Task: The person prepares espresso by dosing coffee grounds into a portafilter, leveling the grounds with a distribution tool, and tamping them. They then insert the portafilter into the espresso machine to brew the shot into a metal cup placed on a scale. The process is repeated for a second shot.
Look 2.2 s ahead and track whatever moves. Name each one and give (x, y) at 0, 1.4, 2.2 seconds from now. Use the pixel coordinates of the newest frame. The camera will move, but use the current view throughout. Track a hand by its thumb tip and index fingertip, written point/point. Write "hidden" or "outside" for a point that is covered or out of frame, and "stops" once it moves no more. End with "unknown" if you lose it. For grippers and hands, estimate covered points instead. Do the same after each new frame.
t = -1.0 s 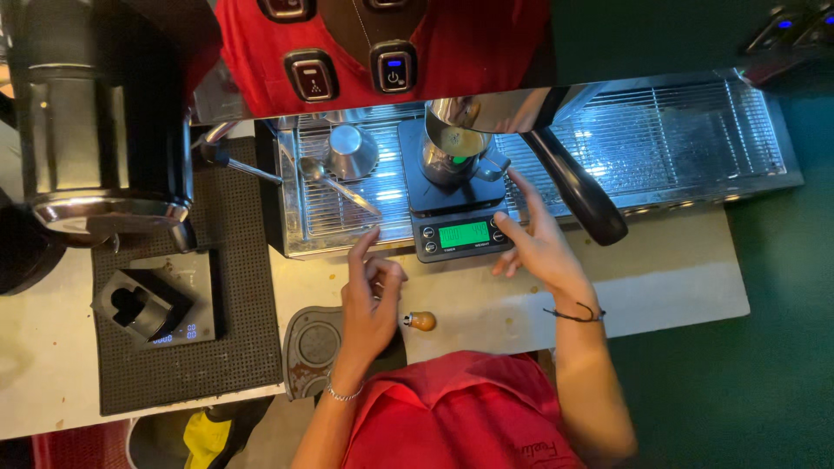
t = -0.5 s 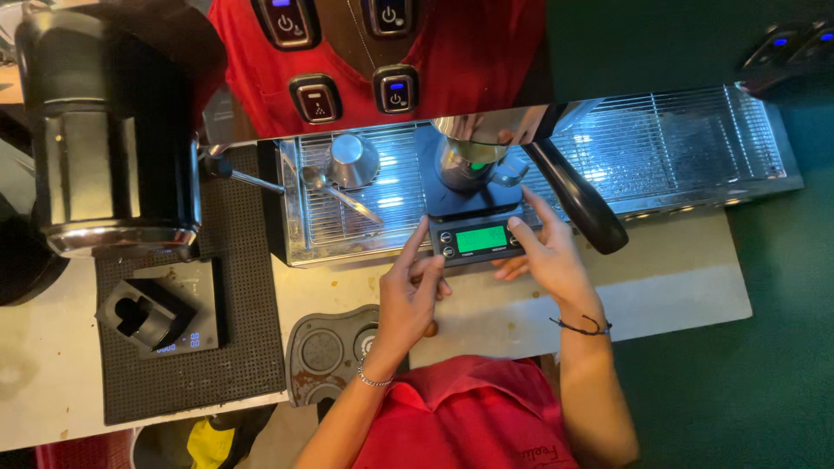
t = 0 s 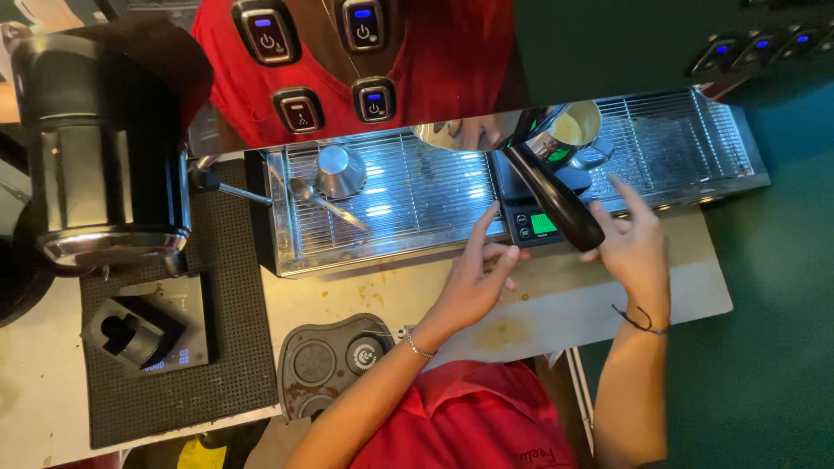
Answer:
black digital scale with green display: (541, 198) (505, 214) hidden
metal cup with handle: (566, 135) (519, 165) hidden
portafilter with black handle: (534, 176) (415, 187) (177, 441)
left hand: (512, 251)/(497, 206) (302, 376)/(319, 364) outside
right hand: (599, 203)/(610, 175) (375, 214)/(376, 225) outside

